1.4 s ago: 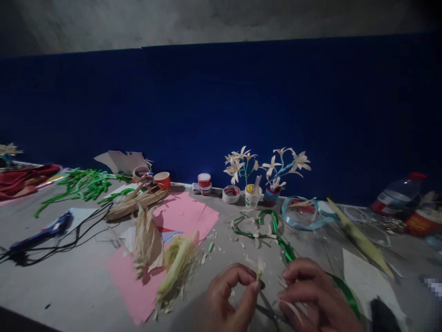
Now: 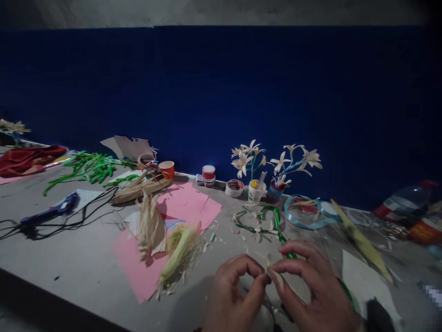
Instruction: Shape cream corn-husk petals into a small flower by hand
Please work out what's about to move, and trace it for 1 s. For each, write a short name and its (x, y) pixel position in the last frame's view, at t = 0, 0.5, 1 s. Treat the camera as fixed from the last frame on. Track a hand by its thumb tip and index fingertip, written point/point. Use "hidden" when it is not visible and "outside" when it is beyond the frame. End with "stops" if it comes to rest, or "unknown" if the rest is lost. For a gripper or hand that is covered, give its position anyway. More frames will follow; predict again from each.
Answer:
right hand: (281, 271)/(276, 273) (280, 272)/(273, 271) (279, 273)/(287, 254)

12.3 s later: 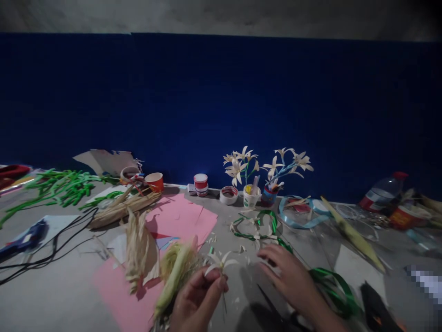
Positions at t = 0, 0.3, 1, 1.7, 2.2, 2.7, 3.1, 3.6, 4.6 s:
small cream corn-husk flower: (222, 264) (216, 265) (251, 271) (259, 283) (266, 280) (270, 281) (270, 282) (271, 281) (273, 286)
cream corn-husk petal: hidden hidden (266, 298) (272, 309) (297, 314) (285, 299) (283, 300) (281, 301) (282, 308)
left hand: (225, 275)/(220, 284) (219, 273)/(217, 282) (256, 288)/(249, 293) (265, 291)/(263, 306) (266, 290)/(258, 304) (269, 290)/(262, 305) (269, 291)/(263, 306) (267, 293)/(262, 304) (268, 297)/(261, 314)
right hand: (267, 263)/(261, 259) (242, 255)/(238, 259) (272, 287)/(266, 285) (281, 313)/(275, 315) (292, 297)/(288, 301) (286, 286)/(282, 292) (285, 287)/(281, 293) (285, 288)/(280, 294) (288, 293)/(281, 300)

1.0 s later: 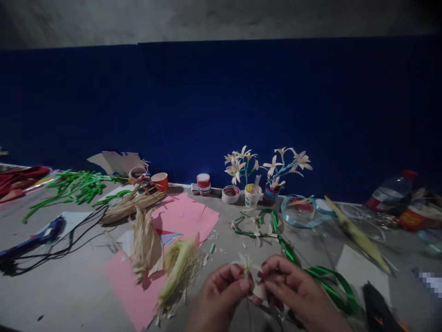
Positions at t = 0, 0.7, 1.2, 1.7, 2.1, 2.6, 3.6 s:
small cream corn-husk flower: (247, 266) (253, 277) (261, 274) (265, 276) (265, 276) (266, 276) (267, 280)
cream corn-husk petal: (260, 290) (265, 301) (288, 306) (278, 292) (276, 293) (274, 294) (275, 300)
left hand: (250, 281)/(244, 285) (258, 284)/(257, 297) (260, 283)/(253, 297) (264, 284)/(257, 298) (264, 285)/(258, 299) (262, 287)/(257, 297) (262, 290)/(255, 306)
right hand: (265, 280)/(261, 279) (274, 306)/(266, 306) (285, 290)/(280, 293) (280, 281)/(276, 285) (279, 282)/(274, 286) (279, 282)/(273, 287) (282, 286)/(274, 292)

